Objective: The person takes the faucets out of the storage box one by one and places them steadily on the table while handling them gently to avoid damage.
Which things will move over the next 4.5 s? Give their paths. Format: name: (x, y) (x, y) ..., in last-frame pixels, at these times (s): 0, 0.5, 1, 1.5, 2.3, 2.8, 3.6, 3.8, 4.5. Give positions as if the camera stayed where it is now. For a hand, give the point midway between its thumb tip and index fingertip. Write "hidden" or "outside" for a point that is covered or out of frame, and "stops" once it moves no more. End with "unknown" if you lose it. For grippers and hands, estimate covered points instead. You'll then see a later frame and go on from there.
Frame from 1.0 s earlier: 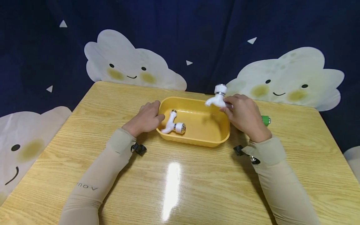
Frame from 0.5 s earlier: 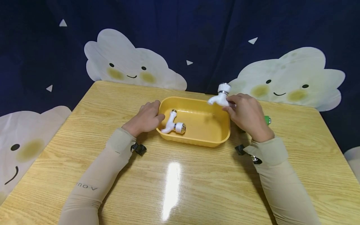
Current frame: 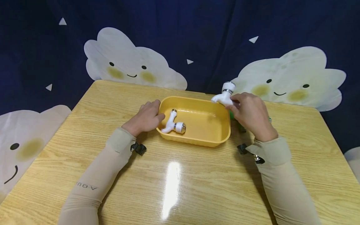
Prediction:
white plastic faucet: (225, 97) (229, 96) (233, 95) (238, 95) (246, 94) (250, 94) (256, 95) (257, 96) (260, 98)
right hand: (230, 103) (233, 103) (236, 103) (240, 103) (248, 102) (252, 102) (258, 104) (258, 105) (264, 105)

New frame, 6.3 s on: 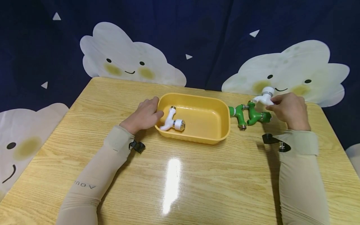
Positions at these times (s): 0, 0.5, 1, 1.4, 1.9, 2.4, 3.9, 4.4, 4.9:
white plastic faucet: (266, 98) (268, 100) (269, 101) (270, 102) (271, 104) (268, 107) stops
right hand: (270, 105) (271, 105) (273, 107) (274, 108) (276, 110) (274, 111) (274, 113) stops

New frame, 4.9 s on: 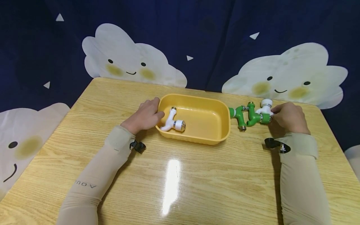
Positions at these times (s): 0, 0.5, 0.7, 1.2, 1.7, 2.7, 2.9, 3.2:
right hand: (273, 115) (275, 114) (276, 111) (273, 106) (267, 103) (258, 100) (255, 99) unknown

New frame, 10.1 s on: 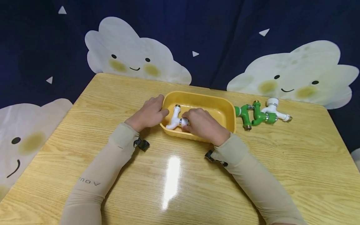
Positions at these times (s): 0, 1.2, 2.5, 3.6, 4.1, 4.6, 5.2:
white plastic faucet: (176, 120) (177, 121) (183, 121) stops

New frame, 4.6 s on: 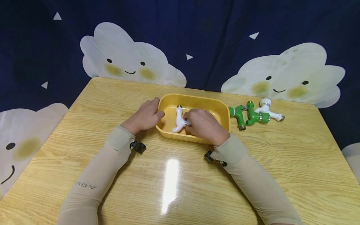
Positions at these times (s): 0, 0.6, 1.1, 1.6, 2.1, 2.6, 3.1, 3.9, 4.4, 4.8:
white plastic faucet: (181, 121) (180, 121) (181, 120) (178, 119) (181, 121) (184, 122) (186, 121) (193, 121) stops
right hand: (186, 124) (186, 123) (187, 123) (185, 122) (188, 124) (191, 125) (193, 125) (199, 124) stops

